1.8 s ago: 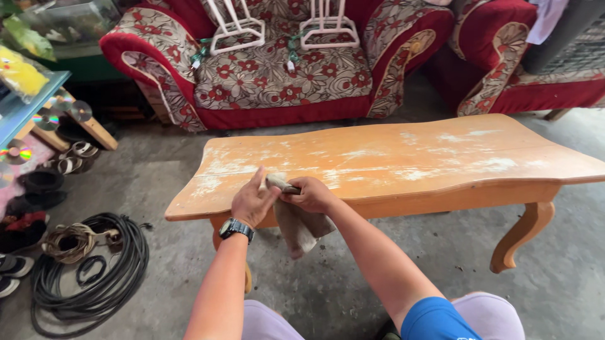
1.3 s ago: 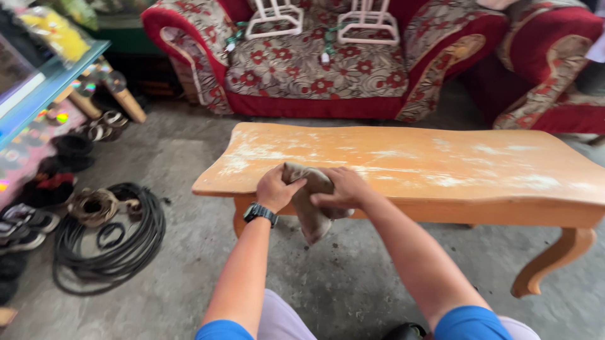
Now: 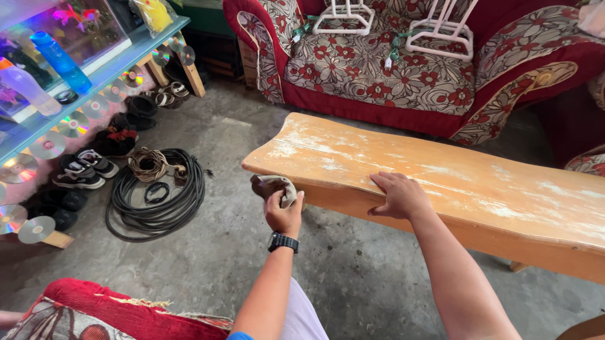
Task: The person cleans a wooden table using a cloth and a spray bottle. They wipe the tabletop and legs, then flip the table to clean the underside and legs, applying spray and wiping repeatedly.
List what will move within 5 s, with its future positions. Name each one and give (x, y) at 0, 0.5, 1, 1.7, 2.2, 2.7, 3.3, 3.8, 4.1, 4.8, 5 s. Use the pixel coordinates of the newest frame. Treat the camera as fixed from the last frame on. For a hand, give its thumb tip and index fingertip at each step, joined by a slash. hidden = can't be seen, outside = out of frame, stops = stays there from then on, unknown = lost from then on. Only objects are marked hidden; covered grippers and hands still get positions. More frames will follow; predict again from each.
wooden coffee table: (440, 189) (439, 187) (436, 184) (437, 179) (425, 174) (413, 168) (410, 162) (412, 166) (414, 167) (434, 172) (432, 174)
grey-beige cloth: (274, 188) (285, 194) (344, 215) (274, 200) (271, 231) (266, 193) (262, 226) (278, 196) (284, 190) (383, 221) (349, 210)
left hand: (300, 194)/(286, 191) (314, 192)/(270, 188) (372, 234)/(366, 203) (289, 204)/(276, 186) (279, 230)/(278, 230) (267, 199)/(271, 194) (265, 218)/(274, 221) (293, 205)/(283, 192) (302, 191)/(284, 178) (374, 226)/(384, 214) (337, 215)/(350, 203)
right hand: (371, 216)/(373, 175) (371, 213)/(373, 172) (379, 204)/(371, 173) (374, 205)/(373, 172) (371, 203)/(373, 168) (367, 199)/(372, 163) (368, 197)/(371, 160) (370, 198)/(371, 163) (367, 196)/(372, 163) (367, 183)/(373, 168) (367, 184)/(373, 170)

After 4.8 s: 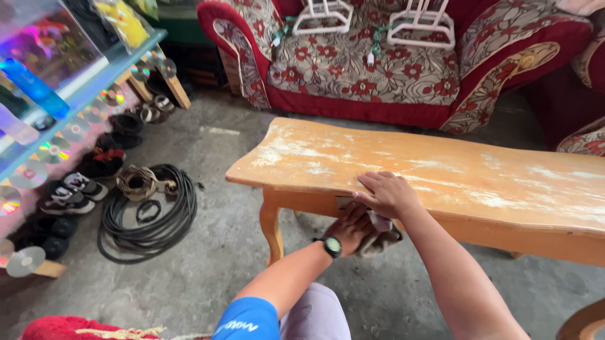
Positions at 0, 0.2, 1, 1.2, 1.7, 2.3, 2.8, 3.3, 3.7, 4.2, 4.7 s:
wooden coffee table: (423, 179) (422, 182) (425, 188) (424, 187) (425, 190) (439, 200) (446, 210) (446, 210) (443, 206) (446, 208) (447, 198)
grey-beige cloth: (375, 231) (339, 222) (297, 216) (320, 213) (355, 206) (353, 202) (401, 262) (475, 264) (375, 248) (551, 271) (350, 243)
left hand: (366, 237)/(376, 224) (326, 228)/(340, 215) (326, 219)/(305, 205) (346, 220)/(343, 220) (368, 200)/(367, 206) (334, 183)/(331, 180) (355, 214)/(334, 195) (346, 237)/(337, 195) (346, 237)/(334, 194) (346, 233)/(333, 191) (348, 229)/(328, 188)
right hand: (355, 194)/(362, 178) (355, 195)/(361, 180) (349, 216)/(356, 179) (353, 231)/(347, 179) (355, 237)/(355, 183) (362, 223)/(360, 200) (421, 279)/(445, 256) (459, 260)/(510, 260) (374, 273)/(383, 246) (525, 290)/(555, 263) (349, 262)/(336, 239)

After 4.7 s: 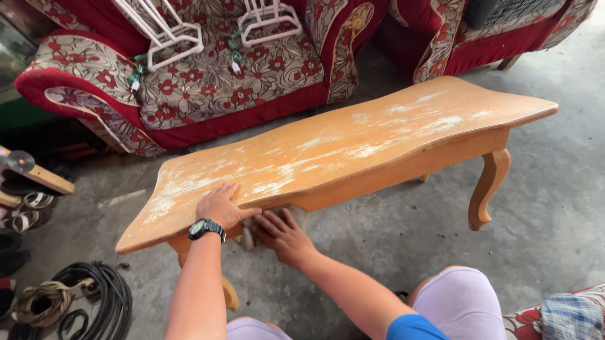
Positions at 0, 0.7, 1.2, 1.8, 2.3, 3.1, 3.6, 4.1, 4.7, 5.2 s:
wooden coffee table: (336, 154) (330, 167) (328, 168) (329, 166) (326, 164) (332, 164) (334, 163) (336, 158) (336, 157) (337, 162)
grey-beige cloth: (269, 224) (419, 176) (367, 203) (413, 181) (453, 174) (467, 179) (492, 164) (498, 160) (457, 160) (376, 200)
left hand: (261, 213)/(235, 183) (268, 221)/(244, 188) (323, 204)/(309, 175) (312, 200)/(307, 174) (308, 201)/(304, 173) (306, 204)/(309, 174) (309, 204)/(311, 173) (309, 200)/(312, 171) (312, 192)/(310, 166) (312, 191)/(308, 168)
right hand: (275, 241)/(254, 225) (416, 197)/(427, 169) (379, 211)/(365, 200) (412, 199)/(421, 177) (443, 188)/(469, 167) (466, 182)/(480, 168) (478, 173)/(506, 155) (495, 165)/(514, 151) (451, 182)/(471, 151) (390, 213)/(370, 201)

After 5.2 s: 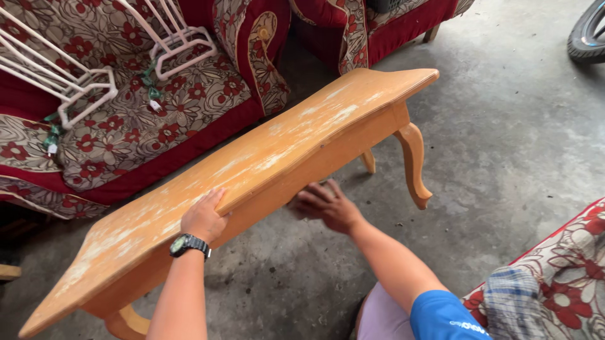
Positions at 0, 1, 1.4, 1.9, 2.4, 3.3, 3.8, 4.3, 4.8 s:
wooden coffee table: (255, 175) (247, 170) (254, 173) (252, 174) (256, 178) (251, 188) (258, 194) stops
grey-beige cloth: (304, 203) (350, 157) (289, 213) (391, 160) (348, 172) (286, 182) (292, 189) stops
left hand: (231, 214)/(223, 190) (230, 214)/(224, 186) (232, 216)/(228, 189) (236, 218)/(228, 192) (233, 224)/(228, 195) (240, 244)/(242, 215) (243, 250)/(245, 224) (225, 243)/(209, 222) (137, 261)/(111, 258)
right hand: (323, 212)/(298, 206) (344, 176)/(346, 156) (302, 227)/(278, 221) (383, 173)/(399, 153) (346, 188)/(344, 162) (293, 181)/(290, 164) (292, 188)/(293, 174) (290, 194)/(297, 173) (278, 193)/(288, 170)

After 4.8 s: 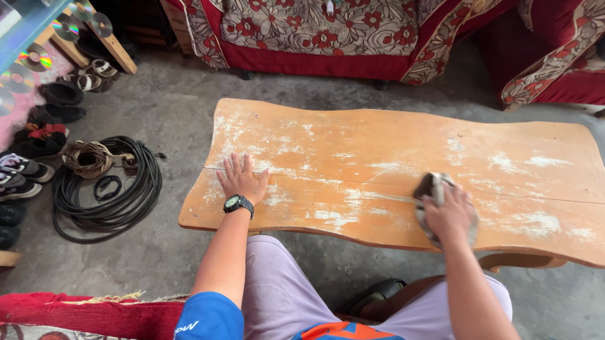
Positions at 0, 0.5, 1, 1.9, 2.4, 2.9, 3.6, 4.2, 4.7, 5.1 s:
wooden coffee table: (392, 179) (392, 179) (392, 179) (392, 179) (392, 179) (392, 179) (392, 179) (392, 179) (394, 185) (406, 180)
grey-beige cloth: (440, 203) (341, 214) (444, 210) (498, 229) (365, 221) (497, 214) (380, 206) (387, 258) (358, 262) (373, 249)
left hand: (267, 172)/(245, 153) (269, 173)/(248, 154) (283, 182)/(260, 160) (348, 215)/(336, 186) (340, 209)/(341, 186) (254, 189)/(231, 169) (335, 211)/(328, 185) (201, 191)/(183, 193) (198, 190)/(187, 202) (201, 181)/(185, 191)
right hand: (424, 196)/(445, 181) (329, 219)/(330, 194) (436, 204)/(455, 188) (493, 224)/(508, 211) (354, 233)/(352, 202) (492, 207)/(509, 196) (375, 215)/(375, 187) (391, 254)/(388, 248) (375, 252)/(361, 250) (394, 244)/(378, 238)

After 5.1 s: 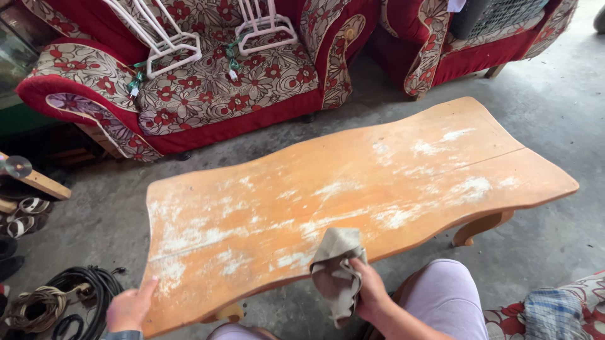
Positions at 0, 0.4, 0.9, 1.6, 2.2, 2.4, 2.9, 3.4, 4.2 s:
wooden coffee table: (345, 195) (341, 166) (338, 100) (431, 97) (507, 84) (514, 57) (499, 39) outside outside
grey-beige cloth: (337, 272) (382, 216) (442, 58) outside outside outside outside outside outside
left hand: (156, 278)/(145, 295) (106, 220)/(113, 216) outside outside (355, 88)/(342, 33) (355, 98)/(346, 75) (443, 114)/(460, 58) outside outside
right hand: (353, 259)/(338, 259) (404, 207)/(385, 204) (445, 108)/(493, 21) (404, 38)/outside (559, 9)/outside outside outside outside outside

